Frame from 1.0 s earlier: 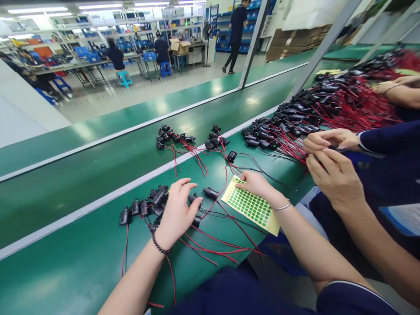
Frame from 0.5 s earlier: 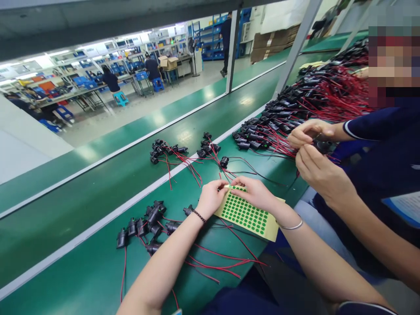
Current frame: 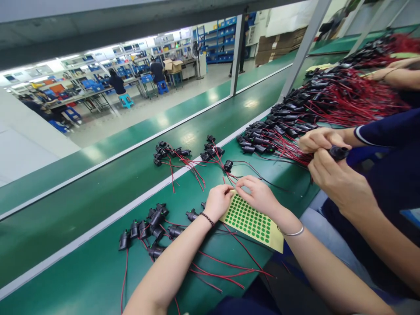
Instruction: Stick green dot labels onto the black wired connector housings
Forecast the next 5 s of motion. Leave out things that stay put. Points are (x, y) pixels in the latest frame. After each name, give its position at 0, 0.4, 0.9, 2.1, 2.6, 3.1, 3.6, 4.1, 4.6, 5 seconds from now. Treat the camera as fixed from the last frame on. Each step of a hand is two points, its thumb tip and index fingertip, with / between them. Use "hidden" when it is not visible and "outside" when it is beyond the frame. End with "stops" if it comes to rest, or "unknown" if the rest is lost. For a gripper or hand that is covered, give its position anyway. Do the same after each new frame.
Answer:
yellow sheet of green dot labels: (251, 220) (230, 230) stops
black wired connector housing: hidden hidden hidden (125, 193) (114, 195) (75, 208) hidden (18, 278) (26, 273) (29, 270)
left hand: (230, 192)/(236, 190) (216, 192)/(221, 185) (200, 198)/(207, 191) (113, 218)/(111, 210) (87, 226)/(84, 218) (101, 219)/(94, 211) (115, 219)/(108, 218) (127, 218)/(118, 224) stops
right hand: (238, 185)/(236, 189) (223, 187)/(219, 185) (209, 187)/(206, 188) unknown

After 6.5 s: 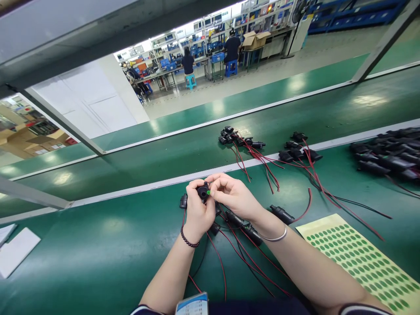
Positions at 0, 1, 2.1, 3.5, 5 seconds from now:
green dot label: (209, 192) (208, 193) hidden (194, 189) (202, 191)
left hand: (209, 193)/(203, 185) (207, 194)/(204, 185) (209, 195)/(203, 187) (191, 182)/(194, 182) (212, 193)/(200, 184)
right hand: (210, 193)/(213, 195) (211, 193)/(213, 195) (208, 194)/(209, 189) (213, 181)/(214, 179) (214, 183)/(213, 181)

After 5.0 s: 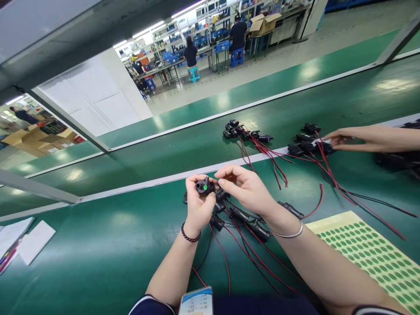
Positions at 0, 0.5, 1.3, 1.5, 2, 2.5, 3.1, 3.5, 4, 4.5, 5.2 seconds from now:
black wired connector housing: (205, 186) (206, 190) (204, 188) (197, 182) (198, 183) (205, 185) (208, 188) (209, 190) (206, 187) (199, 177) (206, 181)
green dot label: (205, 187) (210, 191) (207, 192) (192, 183) (191, 182) (199, 185) (210, 189) (213, 192) (202, 187) hidden hidden
left hand: (216, 189)/(204, 180) (216, 189)/(206, 183) (216, 189)/(206, 186) (207, 184)/(195, 178) (189, 179)/(192, 177) (203, 182)/(202, 181) (212, 193)/(206, 183) (218, 194)/(209, 185) (215, 189)/(203, 182) (189, 172)/(201, 166) (201, 172)/(202, 176)
right hand: (218, 179)/(217, 177) (213, 190)/(213, 181) (213, 193)/(212, 183) (217, 181)/(217, 172) (219, 176)/(220, 173) (212, 185)/(211, 181) (211, 187)/(215, 181) (215, 188)/(214, 179) (216, 183)/(214, 176) (212, 188)/(212, 180) (221, 179)/(220, 176)

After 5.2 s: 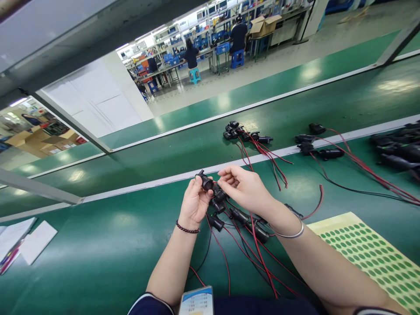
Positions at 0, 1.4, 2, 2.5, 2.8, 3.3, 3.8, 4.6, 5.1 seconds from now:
yellow sheet of green dot labels: (369, 262) (369, 262) (387, 280) (383, 283) (400, 297) outside outside (356, 251) (356, 251)
black wired connector housing: (205, 182) (210, 208) (172, 197) (176, 201) stops
left hand: (201, 173)/(202, 177) (211, 216)/(201, 190) (180, 192)/(173, 192) (239, 218)/(235, 203) (313, 243)/(321, 231) (327, 230)/(326, 221) (330, 228)/(328, 218) (270, 255)/(273, 231) (238, 239)/(238, 220)
right hand: (221, 180)/(219, 177) (233, 215)/(222, 206) (345, 229)/(331, 222) (311, 238)/(304, 221) (311, 236)/(316, 230) (332, 223)/(330, 219) (342, 219)/(337, 224) (245, 154)/(251, 136) (239, 143)/(252, 122)

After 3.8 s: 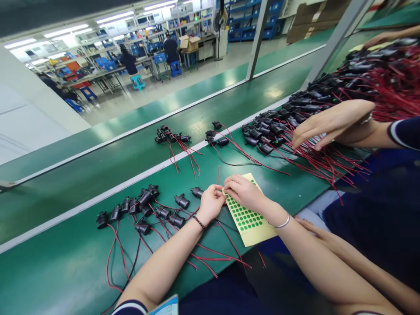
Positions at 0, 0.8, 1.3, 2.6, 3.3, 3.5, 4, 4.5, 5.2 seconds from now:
yellow sheet of green dot labels: (249, 212) (194, 208) stops
black wired connector housing: hidden hidden hidden hidden (73, 235) (87, 227) (113, 221) (115, 232) (113, 232)
left hand: (225, 195)/(223, 188) (182, 234)/(180, 214) (162, 232)/(158, 216) (179, 240)/(183, 235) (110, 222)/(126, 206) (96, 221)/(107, 207) (118, 221)/(127, 215) (129, 220)/(126, 229) (127, 220)/(125, 227)
right hand: (226, 187)/(225, 191) (172, 154)/(174, 137) (170, 145)/(175, 125) unknown

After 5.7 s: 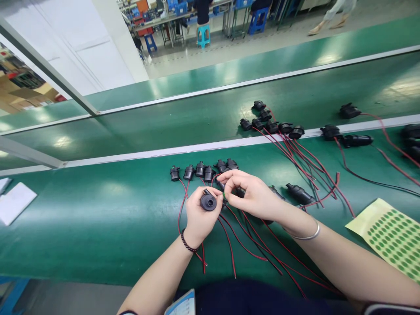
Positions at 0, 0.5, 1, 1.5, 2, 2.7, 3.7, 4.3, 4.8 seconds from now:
black wired connector housing: (208, 201) (199, 195) (204, 200) (211, 205) (213, 206) (214, 207) (215, 208) stops
green dot label: (225, 196) (220, 191) (223, 193) (223, 203) (221, 206) (221, 207) hidden (223, 214) hidden
left hand: (222, 195)/(217, 199) (218, 190)/(209, 195) (222, 195)/(214, 199) (223, 201)/(218, 203) (222, 201)/(219, 204) (221, 201)/(220, 203) (224, 202)/(220, 204) (236, 210)/(225, 211) (236, 209)/(224, 210)
right hand: (226, 193)/(228, 198) (225, 192)/(226, 195) (221, 192)/(229, 196) (222, 203)/(228, 208) (224, 204)/(227, 209) (226, 206)/(228, 210) (224, 208)/(225, 208) (221, 215)/(229, 201) (221, 211)/(231, 200)

